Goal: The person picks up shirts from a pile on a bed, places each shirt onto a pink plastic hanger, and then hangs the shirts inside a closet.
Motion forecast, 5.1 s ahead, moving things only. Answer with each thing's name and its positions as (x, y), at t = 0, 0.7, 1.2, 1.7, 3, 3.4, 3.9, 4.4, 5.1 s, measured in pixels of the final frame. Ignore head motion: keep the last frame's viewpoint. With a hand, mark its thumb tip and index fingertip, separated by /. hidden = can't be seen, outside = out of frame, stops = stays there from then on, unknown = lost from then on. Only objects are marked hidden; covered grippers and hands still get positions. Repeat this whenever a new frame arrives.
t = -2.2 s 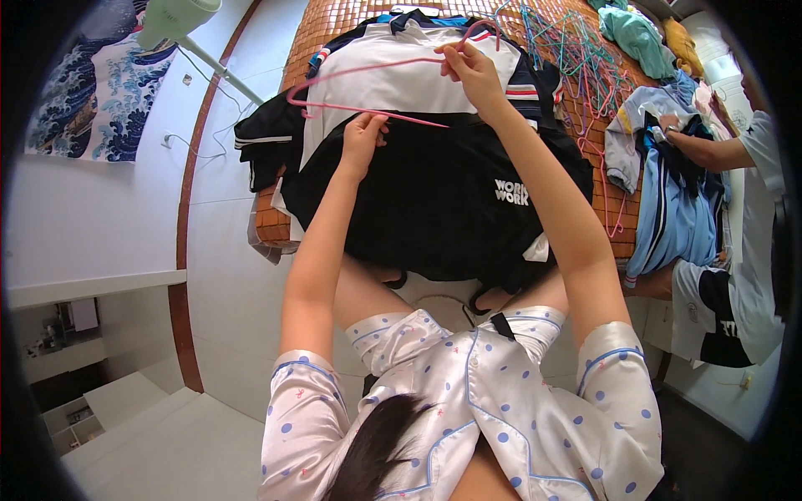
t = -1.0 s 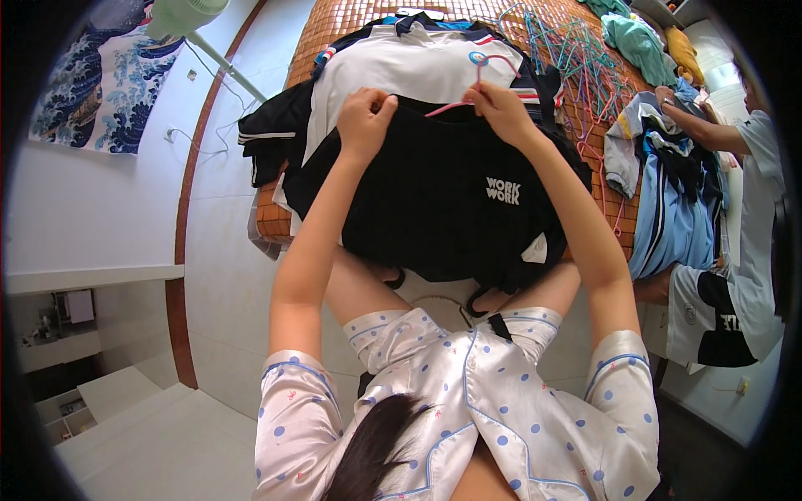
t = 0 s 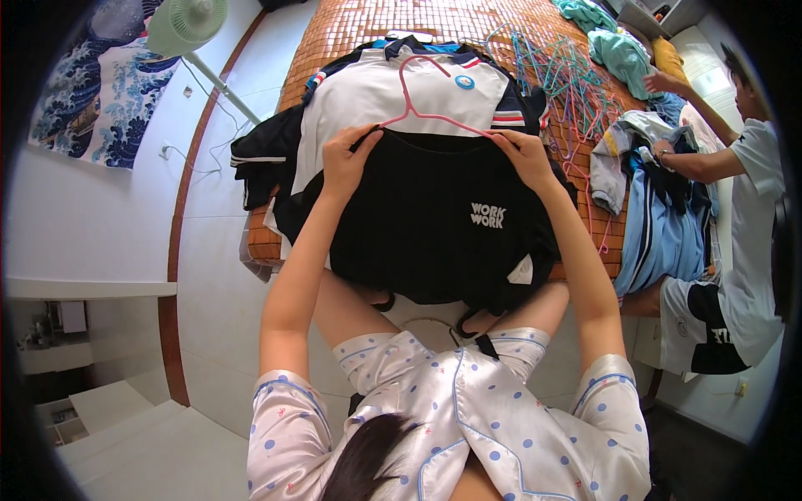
pink plastic hanger: (411, 113) (432, 85) (432, 111) (432, 111) (432, 111) (432, 111) (432, 111) (432, 111) (439, 114)
left hand: (379, 134)/(376, 126) (352, 136)/(348, 130) (397, 190)/(395, 163) (314, 212)/(294, 198) (403, 284)/(387, 256) (407, 274)/(388, 242) (425, 272)/(403, 229) (416, 275)/(401, 236) (372, 272)/(342, 268)
right hand: (492, 137)/(488, 134) (498, 110)/(499, 106) (447, 164)/(450, 140) (513, 192)/(526, 175) (514, 272)/(537, 259) (522, 263)/(527, 264) (474, 287)/(475, 289) (504, 295)/(515, 295) (453, 125)/(463, 120)

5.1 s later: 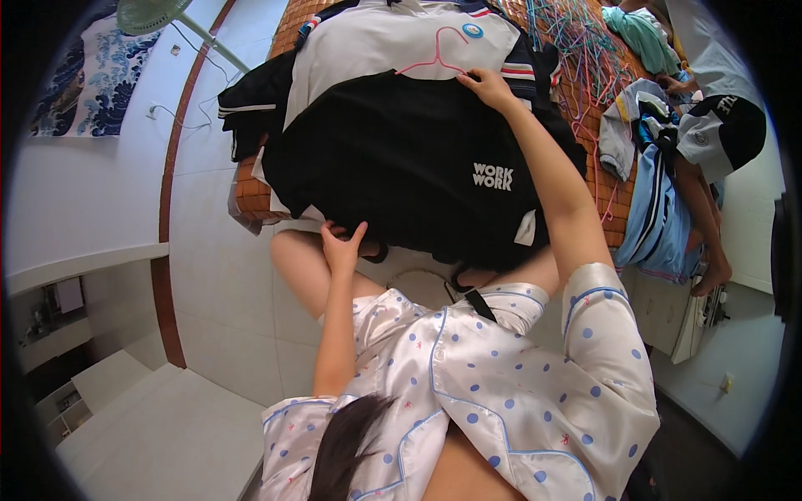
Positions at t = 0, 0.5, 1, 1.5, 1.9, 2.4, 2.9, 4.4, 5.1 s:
pink plastic hanger: (437, 61) (445, 34) outside outside outside outside hidden hidden hidden
black WORK WORK T-shirt: (420, 165) (412, 124) (448, 97) (436, 111) (445, 146) (446, 193) (519, 120) (735, 379) (712, 416)
left hand: (363, 224)/(332, 220) (362, 204)/(325, 185) (364, 261)/(351, 249) (294, 47)/(242, 10) (319, 44)/(303, 31) (308, 38)/(289, 26) outside unknown
right hand: (453, 74)/(463, 69) outside outside outside (605, 9)/outside (615, 81)/(606, 50) (716, 121)/(713, 109) unknown

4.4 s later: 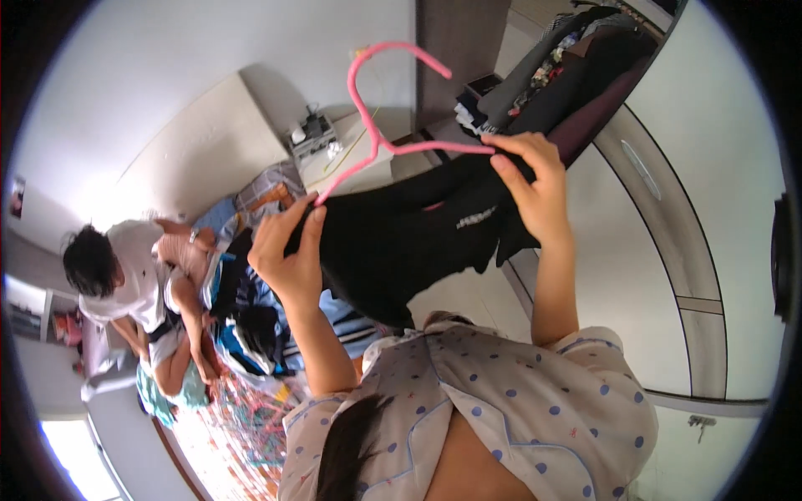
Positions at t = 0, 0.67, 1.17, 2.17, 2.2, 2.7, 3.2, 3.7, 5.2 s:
pink plastic hanger: (381, 147) (466, 37) (479, 1) outside outside outside outside outside hidden
black WORK WORK T-shirt: (407, 238) (440, 140) (451, 80) (484, 8) (485, 7) (490, 8) (479, 2) (479, 2) hidden
left hand: (321, 207)/(308, 196) (368, 91)/(361, 93) (399, 33)/(395, 35) outside outside outside outside (471, 49)/(475, 49) (572, 370)/(562, 375)
right hand: (498, 157)/(494, 142) (523, 71)/(523, 69) (517, 31)/(519, 24) outside outside outside outside (532, 39)/(521, 45) (517, 378)/(524, 361)

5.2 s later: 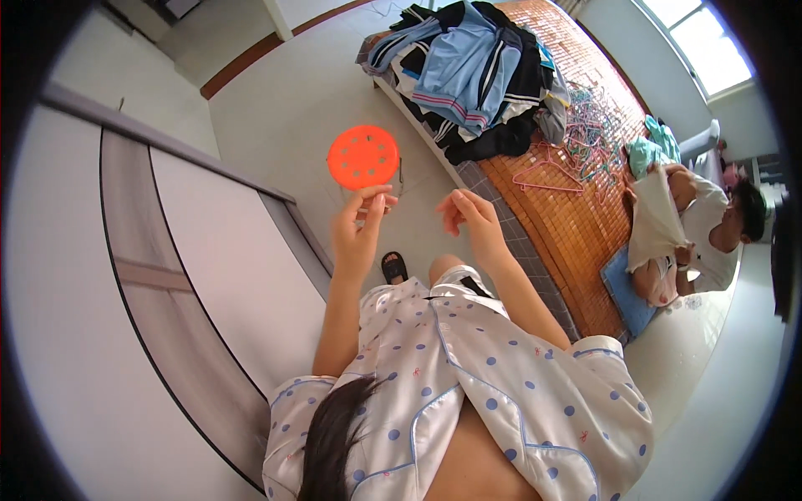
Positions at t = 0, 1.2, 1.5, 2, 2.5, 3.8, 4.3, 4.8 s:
white T-shirt with black logo: (655, 219) (655, 219) (655, 219) (655, 219) (655, 219) (457, 78) (451, 73) (455, 103)
left hand: (382, 196)/(391, 191) (457, 43)/(465, 49) (468, 25)/(474, 32) (446, 34)/(447, 37) (455, 70)/(456, 56) (412, 85)/(413, 88) (438, 40)/(435, 42) (436, 110)/(439, 112)
right hand: (457, 191)/(441, 211) (523, 63)/(510, 67) (516, 49)/(503, 51) (463, 56)/(450, 59) (428, 115)/(446, 113) (456, 101)/(451, 105) (456, 116)/(449, 126) (424, 91)/(449, 89)

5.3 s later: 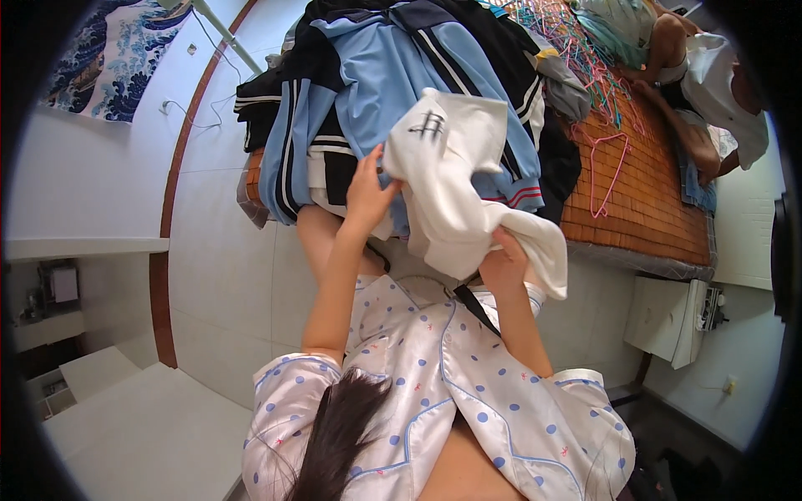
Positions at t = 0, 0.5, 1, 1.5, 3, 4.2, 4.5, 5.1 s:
white T-shirt with black logo: (451, 182) (441, 187) (441, 177) (420, 174) (427, 188) (425, 237) (434, 228) (468, 244)
left hand: (406, 179)/(388, 144) (353, 104)/(339, 86) (388, 172)/(381, 160) (388, 201)/(380, 185) (307, 189)/(315, 189) (428, 253)/(406, 251) (396, 257)/(411, 222) (456, 253)/(453, 225)
right hand: (496, 230)/(485, 210) (546, 219)/(530, 197) (528, 229)/(538, 219) (452, 170)/(474, 151) (554, 193)/(568, 179) (444, 228)/(434, 211) (496, 193)/(486, 182) (511, 232)/(504, 213)

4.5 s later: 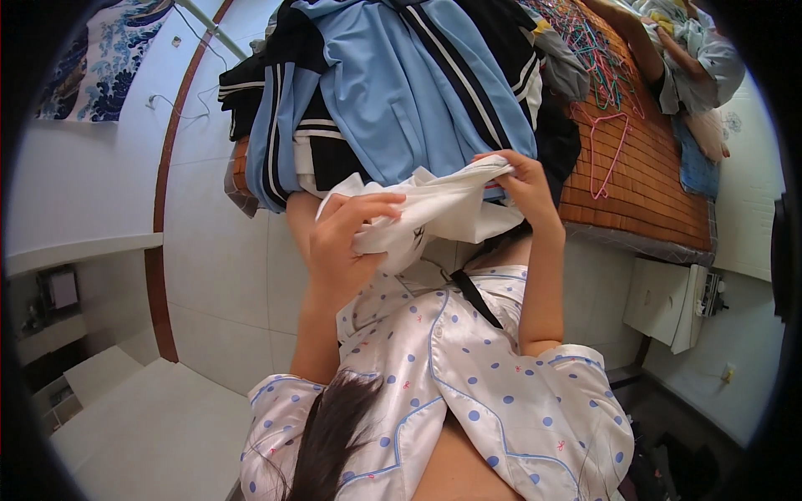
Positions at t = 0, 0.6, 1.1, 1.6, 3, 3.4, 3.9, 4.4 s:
white T-shirt with black logo: (426, 210) (463, 230) (448, 178) (469, 349) (410, 144) (410, 142) (410, 144) (408, 158)
left hand: (384, 246)/(397, 210) (447, 240)/(443, 211) (287, 172)/(284, 161) (202, 397)/(213, 402) (371, 189)/(361, 139) (374, 191)/(356, 146) (352, 207)/(337, 202) (325, 221)/(309, 200)
right hand: (489, 174)/(478, 162) (504, 218)/(496, 198) (620, 146)/(630, 122) (708, 347)/(719, 331) (470, 136)/(484, 108) (476, 137)/(488, 111) (502, 198)/(517, 198) (518, 225)/(527, 221)

